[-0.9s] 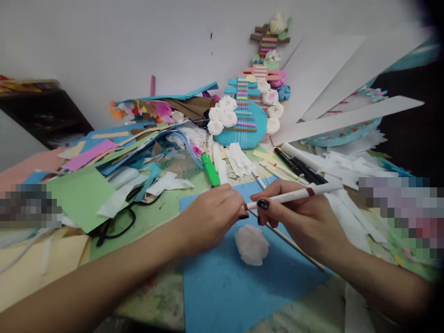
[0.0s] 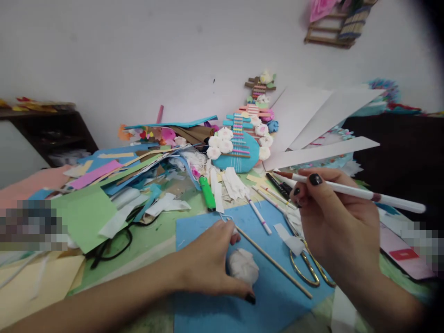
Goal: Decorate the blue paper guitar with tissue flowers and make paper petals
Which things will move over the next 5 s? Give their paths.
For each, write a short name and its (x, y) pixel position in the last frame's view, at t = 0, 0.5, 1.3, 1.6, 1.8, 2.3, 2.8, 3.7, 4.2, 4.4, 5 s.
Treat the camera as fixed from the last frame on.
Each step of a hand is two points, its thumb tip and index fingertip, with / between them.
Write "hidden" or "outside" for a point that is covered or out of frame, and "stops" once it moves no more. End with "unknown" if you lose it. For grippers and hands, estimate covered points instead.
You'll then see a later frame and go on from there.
white marker with brown tip: (350, 191) (307, 248) (311, 273) (304, 274) (306, 278) (307, 272) (305, 279) (298, 285) (301, 284) (304, 279) (304, 276)
left hand: (256, 305)/(241, 246) (247, 286)/(244, 253) (244, 278)/(245, 248) stops
right hand: (310, 178)/(307, 176) (278, 253)/(272, 242) (275, 273)/(268, 271) (269, 272)/(264, 274) (273, 272)/(265, 271) (277, 270)/(269, 267) (267, 273)/(260, 271) (266, 279)/(256, 277) (269, 279)/(260, 279) (273, 274)/(264, 273) (273, 273)/(266, 271)

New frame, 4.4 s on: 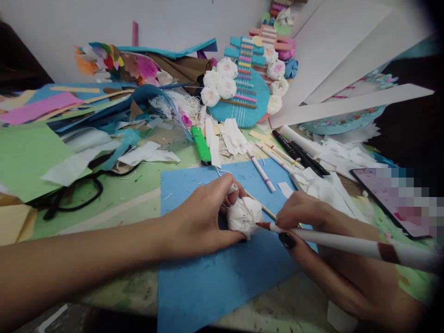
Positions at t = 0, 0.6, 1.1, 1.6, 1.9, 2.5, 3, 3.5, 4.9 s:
white marker with brown tip: (343, 243) (343, 239) (353, 237) (350, 241) (351, 241) (337, 238) (336, 240) (340, 252) (336, 248)
left hand: (246, 234)/(247, 200) (245, 234)/(245, 202) (244, 235)/(236, 208) (245, 236)/(240, 206) (249, 235)/(243, 205) (248, 236)/(246, 204) (250, 237)/(246, 202) stops
right hand: (288, 234)/(277, 232) (288, 232)/(280, 230) (293, 228)/(286, 222) (291, 232)/(284, 229) (288, 229)/(279, 224) (281, 231)/(272, 230) (282, 230)/(270, 227) (283, 240)/(273, 238) (282, 240)/(271, 242)

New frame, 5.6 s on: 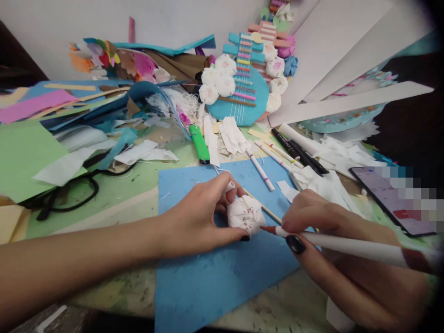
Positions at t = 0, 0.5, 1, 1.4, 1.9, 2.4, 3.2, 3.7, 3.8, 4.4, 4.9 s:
white marker with brown tip: (348, 246) (351, 245) (347, 244) (359, 246) (359, 245) (354, 250) (350, 253) (347, 250) (351, 255) (352, 257) (346, 248)
left hand: (252, 235)/(245, 200) (254, 233)/(245, 199) (254, 234)/(249, 201) (250, 234)/(247, 199) (249, 235)/(247, 201) (249, 235)/(247, 201) (254, 237)/(250, 202) (255, 237)/(243, 207) (252, 236)/(245, 206) (252, 237)/(239, 207) (251, 239)/(240, 209)
right hand: (296, 240)/(289, 241) (292, 235)/(283, 239) (286, 237)/(276, 239) (295, 236)/(288, 237) (293, 235)/(284, 232) (292, 239)/(283, 236) (287, 239)/(276, 241) (287, 241)/(274, 239) (291, 243)/(280, 240) (290, 242)/(278, 242) (284, 236)/(270, 232)

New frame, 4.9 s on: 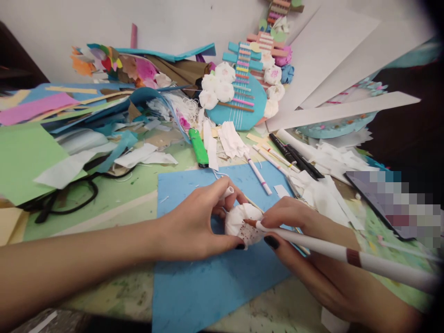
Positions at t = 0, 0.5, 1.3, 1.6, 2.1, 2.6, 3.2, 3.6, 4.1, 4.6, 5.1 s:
white tissue flower: (243, 226) (243, 225) (243, 223) (243, 221) (236, 194) (229, 192) (230, 189) stops
white marker with brown tip: (333, 251) (335, 247) (343, 242) (341, 246) (347, 222) (335, 221) (311, 237) (309, 240) (299, 227) (343, 176) hidden
white marker cap: (230, 191) (229, 192) (228, 191) (227, 189) (216, 169) (218, 168) (229, 192) (227, 195) (245, 209) (301, 157) hidden
left hand: (247, 242)/(236, 213) (247, 241)/(245, 206) (246, 240)/(237, 212) (243, 238)/(236, 209) (235, 206)/(218, 186) (229, 191)/(220, 187) (230, 207)/(230, 209) (220, 209)/(223, 213) (233, 198)/(227, 210) (210, 165)/(217, 142) (227, 215)/(231, 169)
right hand: (278, 239)/(264, 235) (278, 233)/(269, 229) (287, 232)/(278, 229) (288, 239)/(275, 233) (287, 210)/(280, 197) (314, 212)/(296, 192) (295, 237)/(278, 222) (289, 234)/(274, 221) (277, 227)/(267, 220) (322, 167)/(301, 156) (282, 186)/(265, 163)

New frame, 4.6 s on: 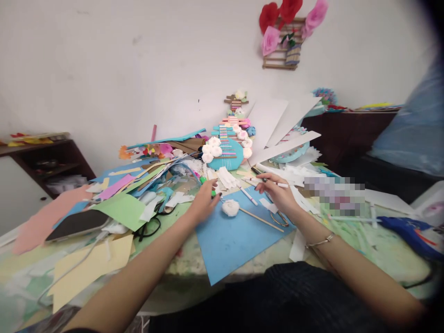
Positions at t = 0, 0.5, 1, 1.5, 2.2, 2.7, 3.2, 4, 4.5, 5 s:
white tissue flower: (230, 208) (230, 208) (231, 206) (232, 203) (233, 204) (239, 197) (245, 193) (263, 179) (294, 169) (267, 134)
white marker with brown tip: (272, 183) hidden hidden hidden hidden hidden hidden (249, 202) hidden hidden
white marker cap: (255, 179) hidden hidden hidden hidden hidden hidden (237, 196) hidden hidden
blue paper guitar with white flowers: (226, 152) (226, 152) (226, 152) (226, 152) (226, 152) (226, 152) (228, 151) (216, 85) (247, 191) (246, 195)
left hand: (219, 193)/(220, 182) (233, 216)/(230, 193) (236, 216)/(235, 200) (237, 216)/(233, 194) (238, 212)/(235, 195) (223, 163)/(222, 164) (216, 154)/(216, 155) (206, 116)/(199, 112) (227, 222)/(217, 212) (226, 233)/(214, 215)
right hand: (263, 182)/(256, 179) (252, 193)/(244, 186) (247, 214)/(238, 197) (240, 209)/(233, 196) (242, 208)/(237, 193) (246, 199)/(243, 187) (252, 194)/(252, 182) (270, 182)/(272, 174) (310, 176)/(315, 159) (281, 144)/(290, 122)

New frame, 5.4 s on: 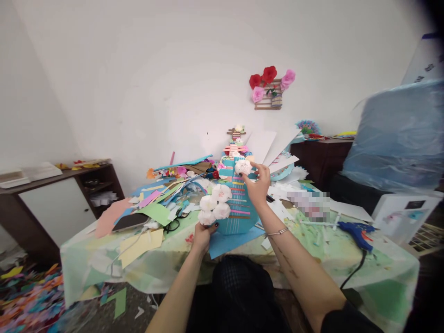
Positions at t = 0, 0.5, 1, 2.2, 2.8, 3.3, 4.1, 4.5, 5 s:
white tissue flower: (243, 167) (243, 168) (240, 169) (234, 171) (225, 168) (227, 166) (234, 170) (231, 170) (235, 180)
blue paper guitar with white flowers: (234, 203) (233, 203) (234, 205) (233, 205) (228, 202) (230, 199) (235, 202) (232, 203) (225, 227)
left hand: (220, 224)/(215, 214) (220, 226)/(214, 216) (219, 232)/(215, 219) (236, 175)/(232, 158) (227, 171)/(222, 158) (229, 169)/(225, 159) (236, 174)/(229, 156) (233, 173)/(226, 158) (236, 181)/(236, 173)
right hand: (245, 174)/(251, 164) (243, 175)/(250, 166) (241, 177)/(247, 167) (240, 181)/(249, 167) (268, 226)/(267, 219) (268, 231)/(265, 223) (266, 232)/(266, 224) (260, 208)/(260, 197) (256, 233)/(254, 229)

